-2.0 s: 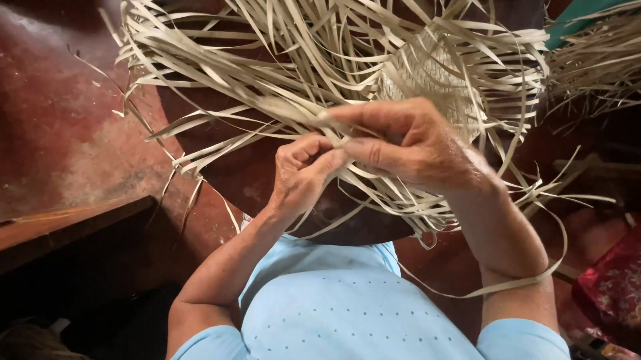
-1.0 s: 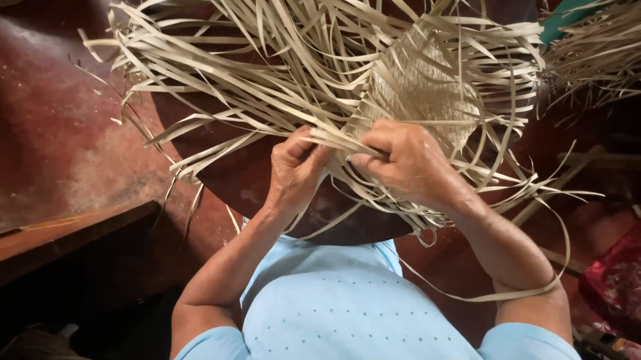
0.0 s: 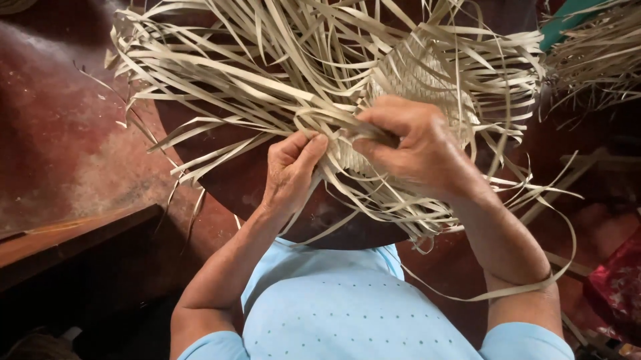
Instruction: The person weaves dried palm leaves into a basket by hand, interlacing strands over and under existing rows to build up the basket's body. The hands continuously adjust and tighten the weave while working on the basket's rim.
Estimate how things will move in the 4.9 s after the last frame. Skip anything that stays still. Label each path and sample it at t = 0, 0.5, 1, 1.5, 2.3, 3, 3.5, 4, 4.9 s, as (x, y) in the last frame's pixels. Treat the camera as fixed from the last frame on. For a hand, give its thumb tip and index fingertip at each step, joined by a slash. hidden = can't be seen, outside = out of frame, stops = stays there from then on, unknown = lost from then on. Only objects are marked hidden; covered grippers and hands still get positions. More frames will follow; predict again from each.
partly woven palm-leaf basket: (409, 90) (414, 91) (413, 98) (410, 100) (409, 106) (409, 111) (414, 109) (414, 114) (408, 117)
left hand: (324, 138)/(327, 155) (333, 138)/(331, 148) (333, 138)/(336, 147) (338, 137)/(340, 143) (322, 142)/(324, 156) (330, 131)/(334, 132) (263, 105)/(241, 109) (342, 137)/(329, 133) (323, 104)/(327, 128)
right hand: (358, 141)/(355, 142) (340, 139)/(363, 145) (363, 167)/(375, 171) (357, 167)/(358, 182) (355, 168)/(374, 171) (365, 188)/(364, 190) (342, 185)/(364, 176) (360, 140)/(338, 122) (332, 178)/(356, 182)

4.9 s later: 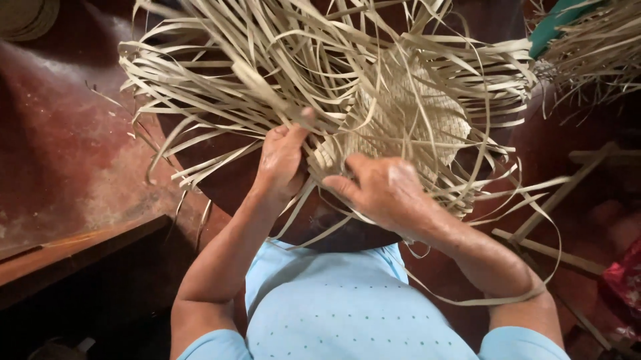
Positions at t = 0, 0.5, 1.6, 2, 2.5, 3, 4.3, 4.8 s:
left hand: (315, 106)/(321, 130) (312, 136)/(313, 131) (314, 166)/(310, 163) (314, 164)/(310, 166) (309, 166)/(308, 162) (309, 168)/(310, 167) (313, 153)/(316, 153) (319, 155)/(321, 156)
right hand: (327, 178)/(352, 182) (328, 183)/(351, 188) (320, 172)/(347, 186) (329, 158)/(337, 184) (330, 172)/(336, 155) (307, 156)/(299, 153) (337, 177)/(330, 164) (342, 182)/(348, 183)

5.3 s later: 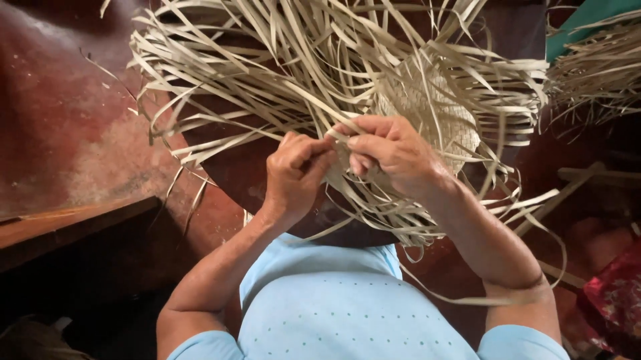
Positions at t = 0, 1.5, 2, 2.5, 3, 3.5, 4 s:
left hand: (337, 151)/(333, 152) (340, 145)/(338, 148) (340, 139)/(332, 155) (344, 147)/(337, 154) (344, 141)/(338, 151) (343, 134)/(340, 147) (346, 132)/(345, 140)
right hand: (349, 145)/(330, 134) (372, 166)/(386, 172) (352, 168)/(360, 178) (370, 131)/(352, 120) (338, 125)/(361, 142) (358, 177)/(357, 177) (358, 156)/(359, 166)

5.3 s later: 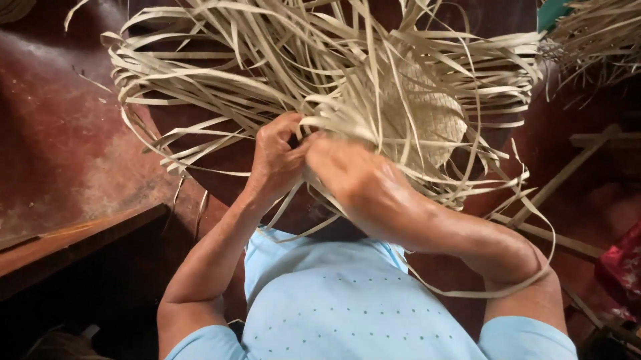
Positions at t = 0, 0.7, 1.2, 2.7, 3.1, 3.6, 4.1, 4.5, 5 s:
partly woven palm-leaf basket: (395, 112) (396, 116) (395, 114) (371, 85) (382, 94) (395, 95) (389, 90) (400, 92) (397, 94)
left hand: (323, 134)/(323, 130) (327, 129)/(325, 134) (251, 40)/(266, 47) (315, 129)/(311, 113) (330, 143)/(322, 119) (325, 129)/(324, 124) (335, 134)/(320, 125) (340, 138)/(327, 124) (338, 125)/(327, 122)
right hand: (319, 161)/(315, 177) (322, 199)/(342, 163) (366, 189)/(361, 190) (396, 173)/(398, 161) (512, 210)/(523, 194) (345, 161)/(341, 153) (326, 138)/(312, 121) (336, 153)/(331, 133) (364, 164)/(358, 154)

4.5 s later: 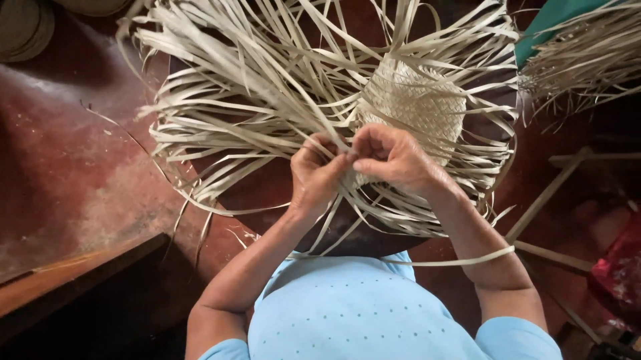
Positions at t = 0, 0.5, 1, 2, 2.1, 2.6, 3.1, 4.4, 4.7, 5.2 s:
left hand: (354, 154)/(340, 142) (351, 143)/(340, 140) (314, 168)/(304, 168) (332, 167)/(329, 164) (331, 168)/(329, 166) (333, 170)/(329, 170) (331, 168)/(328, 168) (334, 158)/(336, 164) (332, 160)/(333, 172) (338, 162)/(332, 166)
right hand: (351, 167)/(347, 149) (379, 175)/(372, 166) (354, 170)/(354, 186) (356, 171)/(353, 175) (358, 171)/(354, 174) (361, 168)/(359, 151) (327, 150)/(323, 163) (358, 186)/(357, 181) (352, 179)/(367, 186) (353, 150)/(328, 146)

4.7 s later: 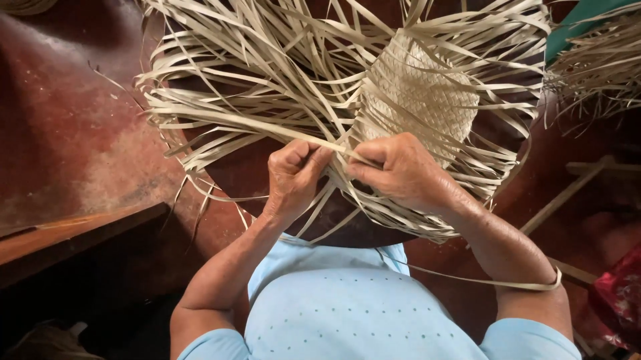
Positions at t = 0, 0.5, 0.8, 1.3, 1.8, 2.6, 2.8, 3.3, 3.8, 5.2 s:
left hand: (330, 147)/(330, 159) (335, 149)/(329, 153) (333, 145)/(331, 147) (329, 143)/(328, 152) (337, 141)/(333, 149) (339, 143)/(332, 150) (334, 136)/(332, 147) (335, 138)/(321, 156) (334, 139)/(324, 153) (346, 136)/(340, 145)
right hand: (348, 169)/(363, 178) (350, 138)/(324, 132) (333, 135)/(326, 135) (342, 141)/(334, 145) (366, 157)/(357, 153) (357, 131)/(338, 127) (348, 125)/(329, 113) (346, 109)/(344, 102) (348, 164)/(360, 171) (360, 161)/(371, 174)

